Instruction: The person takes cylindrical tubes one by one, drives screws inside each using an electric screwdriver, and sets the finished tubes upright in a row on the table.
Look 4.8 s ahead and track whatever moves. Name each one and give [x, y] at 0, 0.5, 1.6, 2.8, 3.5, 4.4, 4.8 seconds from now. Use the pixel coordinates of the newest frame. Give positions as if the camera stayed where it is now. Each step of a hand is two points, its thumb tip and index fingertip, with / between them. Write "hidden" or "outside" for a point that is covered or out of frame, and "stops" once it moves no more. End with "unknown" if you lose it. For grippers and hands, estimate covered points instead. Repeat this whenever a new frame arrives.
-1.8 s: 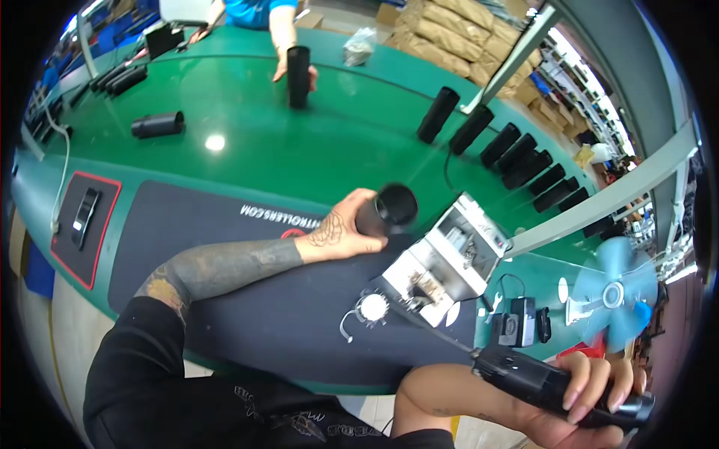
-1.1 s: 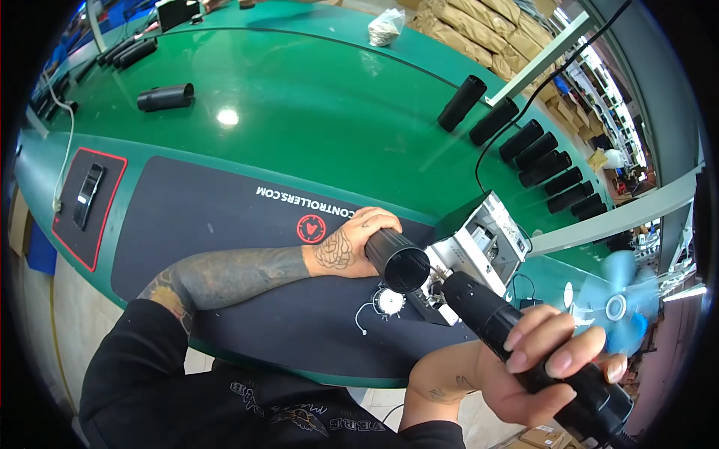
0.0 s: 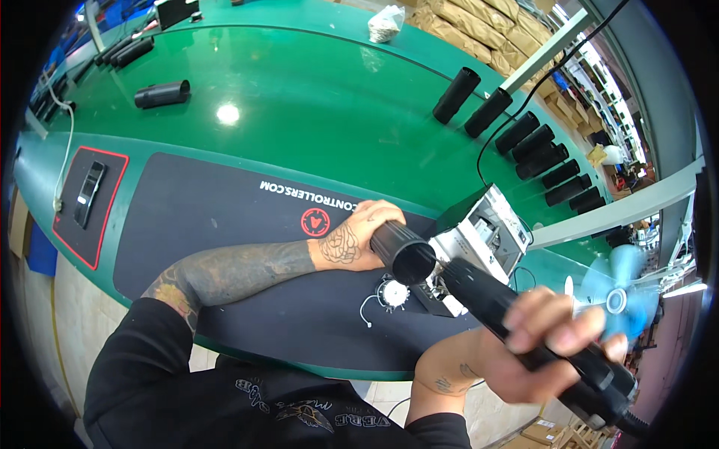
black electric screwdriver: [537, 337] [551, 356] [537, 357] [557, 368] [554, 372] [545, 324] [546, 326]
black cylindrical tube: [402, 251] [396, 229] [400, 237] [412, 227] [419, 234] [418, 243] [415, 245]
left hand: [388, 253]/[406, 223] [388, 242]/[393, 203] [391, 245]/[401, 208] [421, 251]/[437, 243] [426, 264]/[440, 251] [413, 262]/[432, 228] [408, 263]/[431, 230]
right hand: [562, 381]/[615, 347] [573, 394]/[619, 347] [582, 432]/[612, 402] [601, 424]/[616, 405] [594, 426]/[612, 406] [562, 353]/[605, 318] [553, 337]/[601, 310]

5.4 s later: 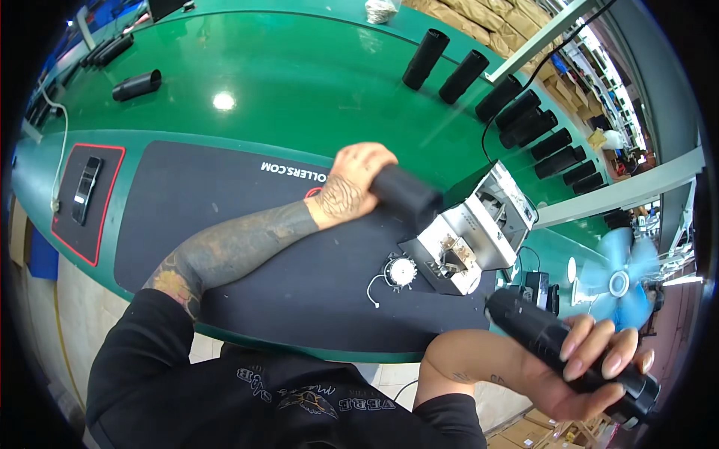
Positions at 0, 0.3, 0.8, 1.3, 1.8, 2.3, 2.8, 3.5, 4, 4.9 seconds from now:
black electric screwdriver: [567, 354] [549, 299] [544, 256] [582, 322] [583, 351] [582, 279] [570, 288] [586, 315] [562, 360] [554, 292]
black cylindrical tube: [402, 193] [384, 145] [392, 157] [408, 211] [402, 223] [403, 220] [406, 215] [408, 213] [399, 215] [397, 208]
left hand: [387, 193]/[400, 162] [381, 173]/[371, 137] [390, 189]/[390, 151] [396, 220]/[412, 180] [397, 223]/[416, 189] [401, 222]/[417, 189] [396, 221]/[412, 186] [400, 209]/[411, 178] [396, 213]/[404, 178] [397, 208]/[406, 173]
right hand: [606, 403]/[642, 358] [559, 311]/[607, 261] [536, 249]/[579, 199] [616, 344]/[646, 296] [633, 382]/[654, 334] [609, 340]/[650, 277] [575, 330]/[631, 272] [612, 361]/[648, 312] [618, 405]/[648, 375] [572, 364]/[631, 295]

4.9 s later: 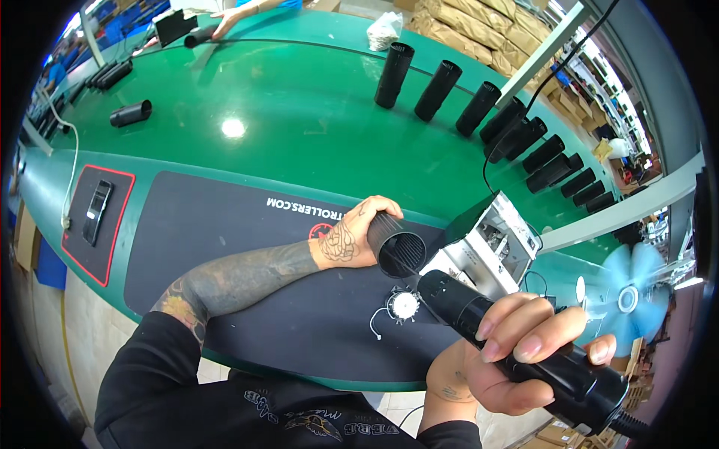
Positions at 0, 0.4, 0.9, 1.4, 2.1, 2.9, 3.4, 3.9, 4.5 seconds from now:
black electric screwdriver: [522, 348] [510, 351] [481, 410] [574, 439] [599, 375] [618, 379] [548, 386] [528, 339] [513, 351]
black cylindrical tube: [394, 244] [395, 243] [391, 236] [216, 126] [272, 79] stops
black cylindrical tube: [438, 91] [438, 91] [438, 91] [438, 91] [438, 91] [521, 194] [413, 295] [415, 289] [409, 290]
left hand: [392, 248]/[398, 215] [390, 249]/[396, 214] [375, 246]/[384, 211] [248, 145]/[244, 109] [336, 165]/[342, 128] [455, 216]/[449, 185] [400, 289]/[413, 261] stops
right hand: [534, 417]/[607, 349] [510, 423]/[591, 349] outside/[598, 402] unknown

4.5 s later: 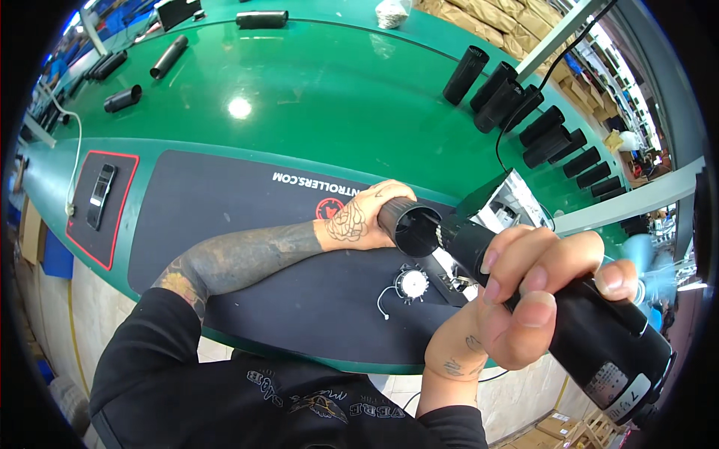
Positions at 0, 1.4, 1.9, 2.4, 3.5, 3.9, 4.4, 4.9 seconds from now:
black electric screwdriver: [550, 303] [585, 371] [587, 300] [583, 310] [614, 303] [591, 373] [596, 293] [601, 318]
black cylindrical tube: [409, 226] [410, 211] [420, 214] [422, 221] [415, 200] [407, 198] [423, 207] [428, 205]
left hand: [399, 235]/[415, 200] [398, 220]/[409, 184] [405, 231]/[417, 189] [405, 231]/[416, 191] [400, 208]/[410, 170] [399, 206]/[409, 170] [406, 216]/[414, 176] [408, 211]/[414, 173]

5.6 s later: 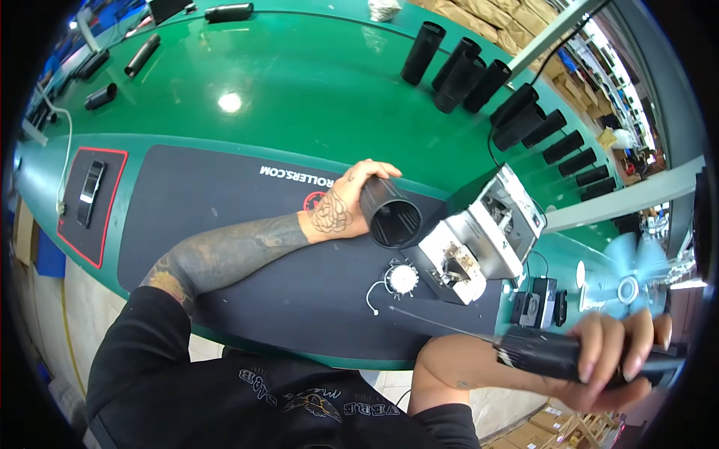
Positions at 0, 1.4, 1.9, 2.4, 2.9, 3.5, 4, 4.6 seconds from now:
black electric screwdriver: [584, 359] [624, 320] [634, 393] [626, 355] [630, 364] [638, 355] [628, 364] [622, 365]
black cylindrical tube: [390, 211] [402, 195] [242, 41] stops
left hand: [386, 216]/[390, 175] [391, 217]/[401, 177] [248, 142]/[252, 105] [268, 202]/[271, 162] [245, 200]/[245, 162] [440, 236]/[451, 183] [228, 212]/[195, 145] outside
right hand: [631, 399]/[666, 333] [636, 304]/[670, 276] [645, 381]/[652, 372] [631, 344]/[644, 332] [636, 360]/[649, 341] [638, 353]/[655, 341] [637, 349]/[653, 338] outside

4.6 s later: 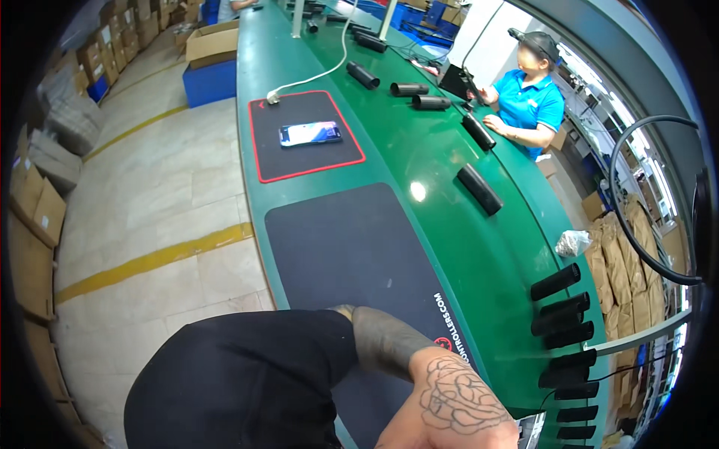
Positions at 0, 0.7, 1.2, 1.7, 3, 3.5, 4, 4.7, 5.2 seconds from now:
left hand: outside [410, 358]/[424, 331] [408, 232]/[437, 240] [300, 138]/[307, 144] [320, 199]/[323, 211] [355, 207]/[391, 209] [384, 397]/[472, 385] [436, 265]/[464, 257] [511, 254]/[532, 247]

